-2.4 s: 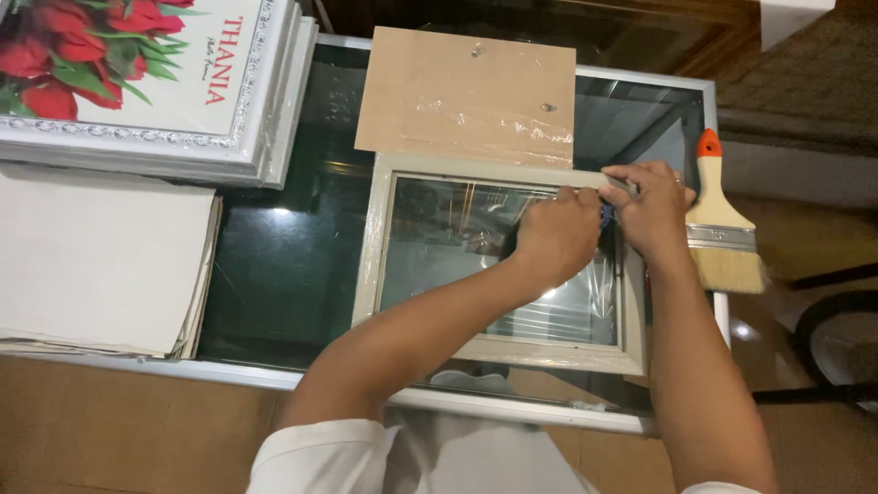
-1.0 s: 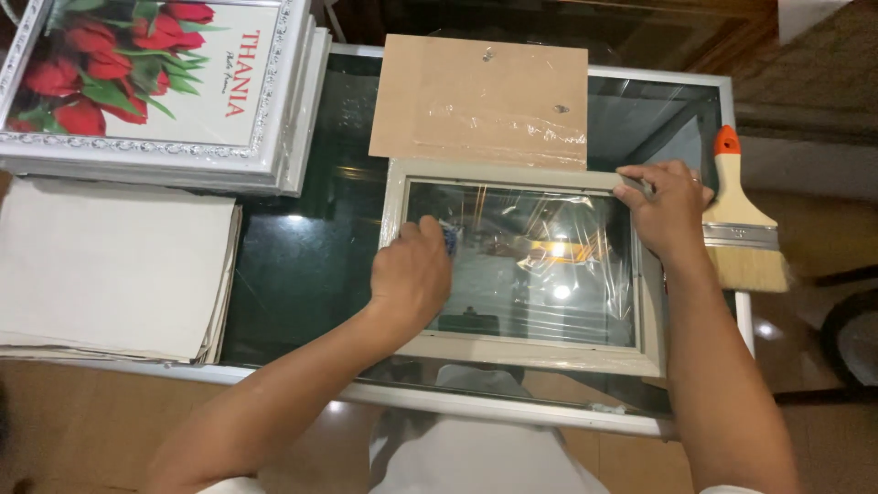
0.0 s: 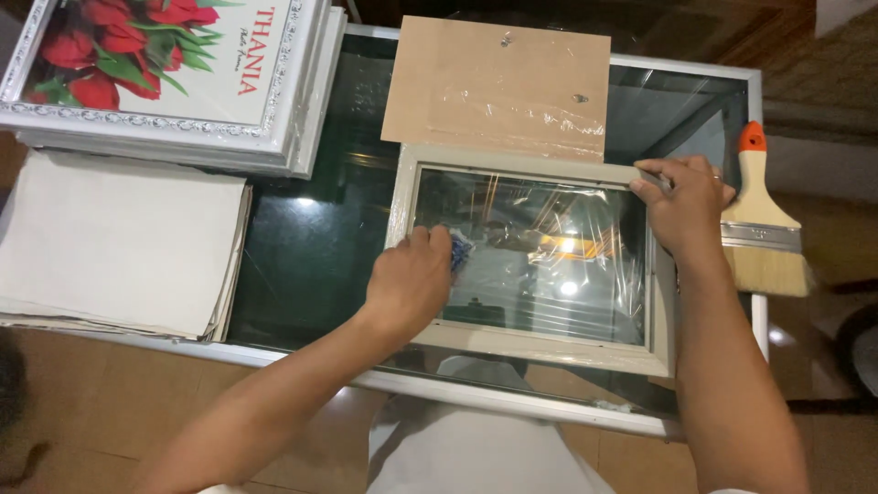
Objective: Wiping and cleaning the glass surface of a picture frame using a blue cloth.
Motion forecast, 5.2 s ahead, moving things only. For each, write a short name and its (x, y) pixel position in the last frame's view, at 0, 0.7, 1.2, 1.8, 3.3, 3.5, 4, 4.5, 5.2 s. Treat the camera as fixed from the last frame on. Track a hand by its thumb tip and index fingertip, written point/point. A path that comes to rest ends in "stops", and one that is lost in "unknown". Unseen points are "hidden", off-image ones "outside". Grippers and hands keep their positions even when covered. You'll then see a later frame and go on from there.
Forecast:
blue cloth: (458, 250) (595, 281) (501, 282) (536, 310) (618, 262) (618, 261) (481, 226) (597, 230) (574, 202)
left hand: (433, 257)/(432, 247) (569, 270)/(589, 259) (484, 270)/(513, 259) (532, 284)/(549, 286) (595, 247)/(625, 244) (595, 249)/(622, 242) (463, 239)/(486, 202) (572, 228)/(602, 205) (555, 202)/(555, 188)

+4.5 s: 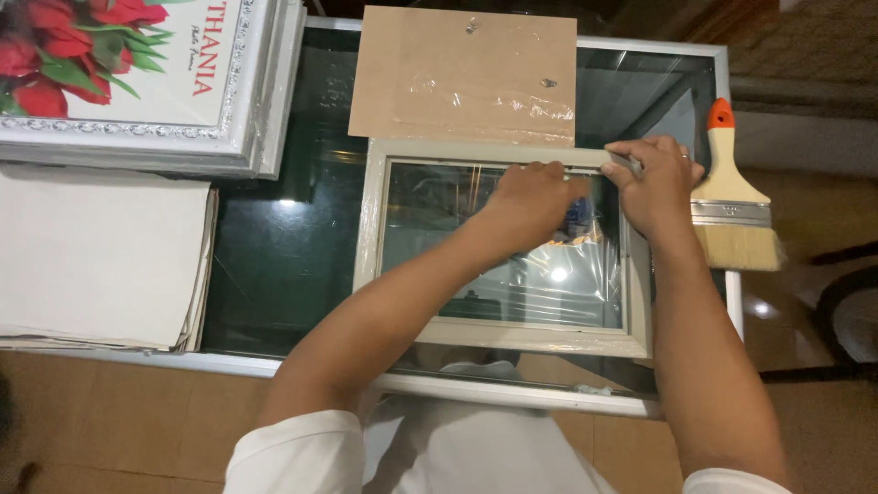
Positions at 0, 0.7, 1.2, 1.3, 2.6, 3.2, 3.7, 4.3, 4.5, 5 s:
blue cloth: (576, 217) (551, 190) (611, 213) (613, 261) (552, 209) (557, 185) (493, 195) (420, 255) (510, 278) (442, 233)
small yellow and black screwdriver: (627, 163) (627, 162) (624, 160) (624, 157) hidden hidden (377, 146) (371, 143) (370, 142) (339, 145)
left hand: (551, 217)/(579, 192) (532, 191)/(531, 177) (586, 209)/(590, 193) (582, 258)/(592, 241) (561, 226)/(541, 193) (504, 201)/(523, 200) (398, 144)/(391, 133) (392, 144)/(385, 135) (392, 142)/(380, 138) (392, 143)/(379, 140)
right hand: (604, 169)/(608, 152) (604, 169)/(610, 152) (605, 164)/(606, 147) (605, 163)/(605, 146) (618, 154)/(640, 110) (543, 212)/(550, 171) (486, 221)/(508, 186) (432, 273)/(420, 235) (520, 303)/(506, 258) (432, 250)/(448, 224)

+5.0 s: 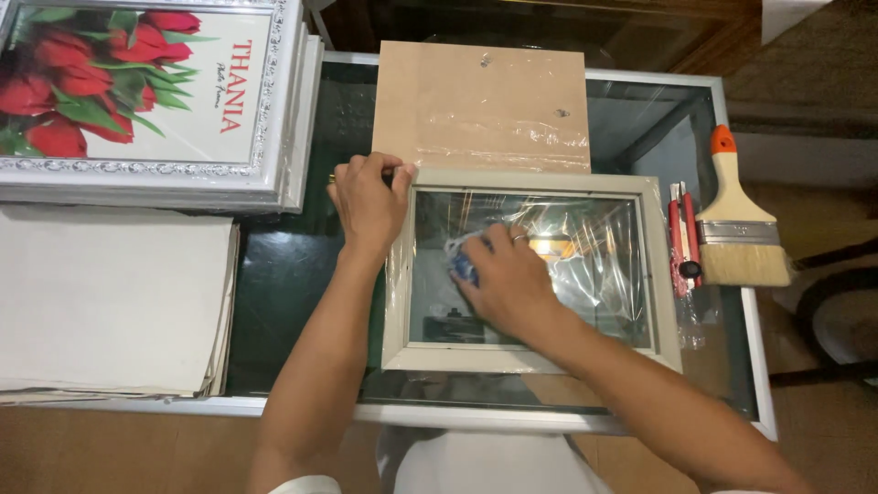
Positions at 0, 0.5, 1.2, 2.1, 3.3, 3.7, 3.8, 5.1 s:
blue cloth: (465, 261) (587, 242) (603, 225) (524, 228) (596, 258) (441, 249) (483, 256) (417, 292)
right hand: (456, 278)/(471, 251) (580, 261)/(593, 229) (598, 242)/(611, 216) (531, 248)/(536, 200) (577, 275)/(581, 250) (422, 273)/(436, 260) (471, 282)/(473, 267) (436, 321)/(417, 283)

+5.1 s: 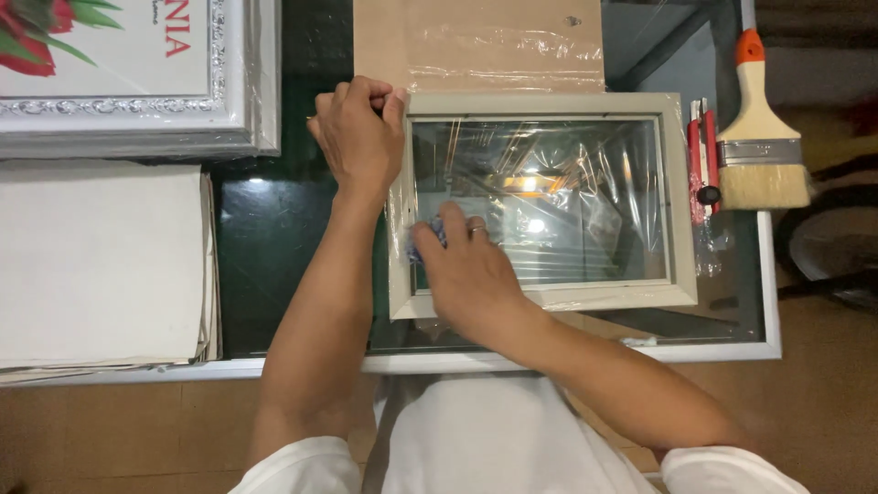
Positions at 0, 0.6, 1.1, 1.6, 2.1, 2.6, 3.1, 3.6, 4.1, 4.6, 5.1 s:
blue cloth: (425, 239) (443, 195) (613, 157) (592, 144) (427, 134) (432, 175) (634, 144) (436, 155) (562, 150) (590, 148) (424, 179)
right hand: (448, 270)/(425, 229) (427, 224)/(428, 180) (594, 174)/(612, 140) (583, 167)/(586, 131) (427, 158)/(422, 135) (435, 193)/(423, 184) (624, 163)/(633, 142) (440, 173)/(441, 150) (553, 166)/(566, 146) (582, 168)/(587, 148) (425, 200)/(424, 178)

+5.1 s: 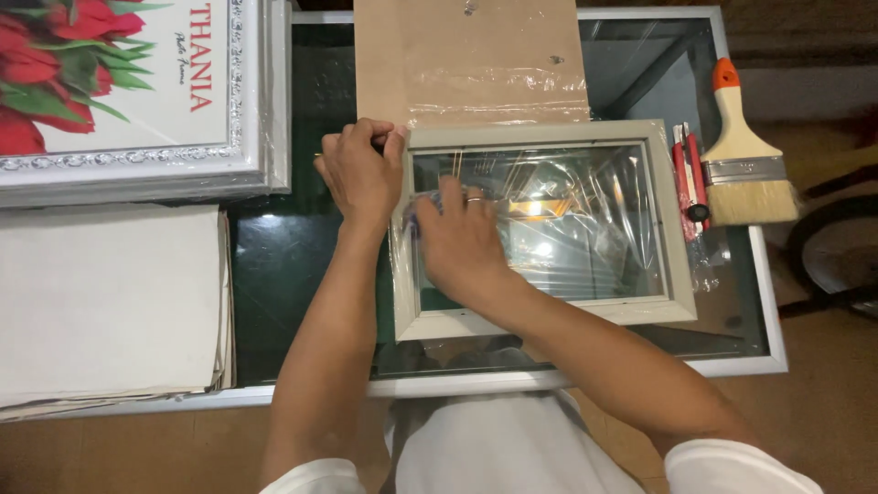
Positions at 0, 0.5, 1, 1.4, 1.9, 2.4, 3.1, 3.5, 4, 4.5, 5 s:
blue cloth: (424, 210) (607, 200) (533, 244) (551, 252) (432, 194) (505, 169) (628, 275) (513, 275) (620, 222) (481, 204) (454, 186)
right hand: (425, 229)/(423, 209) (600, 216)/(609, 196) (555, 280)/(519, 248) (572, 277)/(533, 254) (441, 215)/(421, 202) (516, 187)/(502, 165) (655, 300)/(626, 275) (534, 295)/(506, 286) (617, 245)/(616, 215) (487, 231)/(478, 197) (459, 209)/(449, 178)

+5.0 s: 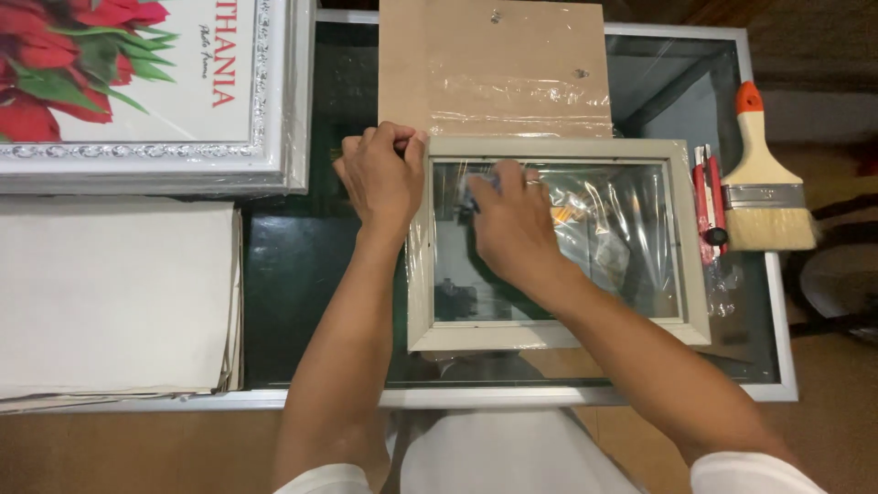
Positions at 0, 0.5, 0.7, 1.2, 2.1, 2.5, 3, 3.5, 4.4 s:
blue cloth: (476, 192) (455, 292) (460, 265) (560, 175) (551, 278) (558, 267) (463, 247) (630, 200) (508, 192)
right hand: (480, 215)/(472, 183) (474, 311)/(445, 293) (475, 279)/(449, 269) (569, 200)/(553, 176) (571, 308)/(537, 272) (568, 296)/(544, 263) (468, 262)/(449, 232) (629, 220)/(627, 189) (515, 210)/(505, 186)

